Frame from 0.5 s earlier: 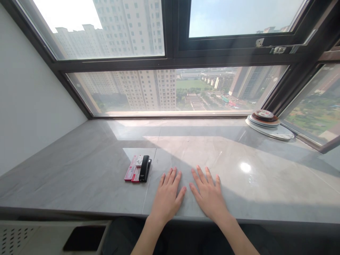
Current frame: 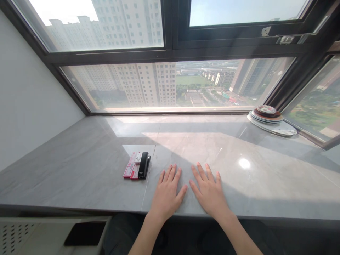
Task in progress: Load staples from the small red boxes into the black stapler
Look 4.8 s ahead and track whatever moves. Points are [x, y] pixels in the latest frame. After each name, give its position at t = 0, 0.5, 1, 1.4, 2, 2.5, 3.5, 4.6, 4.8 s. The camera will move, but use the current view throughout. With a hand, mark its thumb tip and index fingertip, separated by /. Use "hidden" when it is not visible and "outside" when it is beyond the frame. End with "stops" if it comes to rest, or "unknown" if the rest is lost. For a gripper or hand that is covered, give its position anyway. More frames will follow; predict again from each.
black stapler: [143, 165] [143, 165] [142, 166] [172, 163] [187, 165] [195, 165] stops
small red staple box: [135, 172] [135, 172] [135, 172] [135, 172] [135, 172] [135, 172] [150, 178] [188, 184] [188, 184]
left hand: [185, 186]/[183, 169] [185, 186]/[183, 169] [182, 189]/[184, 172] [175, 179]/[179, 182] [182, 182]/[183, 169] [181, 181]/[181, 168] [153, 183]/[153, 173] [186, 191]/[188, 177] [186, 191]/[188, 176]

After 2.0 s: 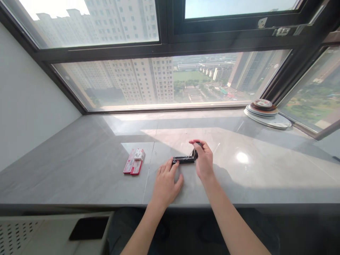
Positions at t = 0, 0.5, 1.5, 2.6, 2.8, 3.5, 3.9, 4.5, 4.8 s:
black stapler: [185, 159] [193, 158] stops
small red staple box: [137, 168] [137, 168] [149, 172] [187, 177] [186, 177] [193, 179] [189, 179] stops
left hand: [181, 175]/[181, 163] [179, 174]/[179, 162] [152, 177]/[152, 167] [185, 183]/[187, 169] [184, 183]/[186, 169] [182, 175]/[185, 172] [180, 167]/[179, 160] [182, 169]/[180, 163] [182, 169]/[180, 163]
right hand: [198, 146]/[195, 142] [224, 170]/[225, 161] [204, 176]/[201, 177] [192, 175]/[191, 177] [190, 176]/[191, 178] [194, 183]/[193, 176] [187, 173]/[185, 173] [184, 163]/[180, 161] [186, 164]/[185, 166]

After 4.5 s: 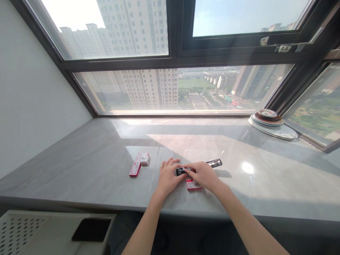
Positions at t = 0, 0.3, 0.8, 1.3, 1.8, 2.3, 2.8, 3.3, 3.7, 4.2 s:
black stapler: [198, 167] [198, 167] [198, 168] [184, 166] [205, 167] [201, 174] [195, 171] stops
small red staple box: [194, 184] [194, 184] [194, 184] [194, 184] [196, 185] [182, 180] [188, 178] [187, 178] [187, 178] hidden
small red staple box: [135, 169] [135, 169] [135, 169] [135, 169] [135, 169] [135, 169] [135, 169] [143, 176] [177, 175] [189, 177]
left hand: [186, 174]/[185, 169] [186, 174]/[185, 169] [186, 174]/[185, 169] [186, 174]/[185, 167] [185, 186]/[202, 180] [184, 188]/[184, 172] [189, 185]/[187, 166] [147, 177]/[143, 168] [179, 184]/[178, 170] [190, 181]/[188, 166]
right hand: [188, 169]/[185, 167] [190, 169]/[189, 171] [216, 165]/[214, 164] [183, 169]/[186, 166] [202, 161]/[203, 162] [197, 165]/[203, 167] [194, 165]/[196, 165] [198, 166]/[198, 164] stops

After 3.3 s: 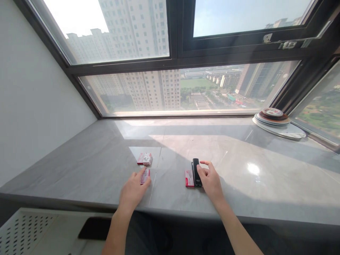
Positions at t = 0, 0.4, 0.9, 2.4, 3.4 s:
small red staple box: [145, 176] [179, 175] [190, 178] hidden hidden
small red staple box: [141, 159] [141, 159] [141, 159] [192, 177] [192, 178]
small white patterned box: [148, 159] [148, 159] [148, 159] [148, 159] [187, 163]
left hand: [149, 177]/[145, 168] [180, 184]/[180, 170] [192, 181]/[190, 166] [196, 187]/[193, 167] [188, 164]/[186, 159]
right hand: [199, 166]/[200, 165] [199, 166]/[198, 166] [200, 167]/[199, 164] [203, 168]/[201, 165] [194, 189]/[192, 177]

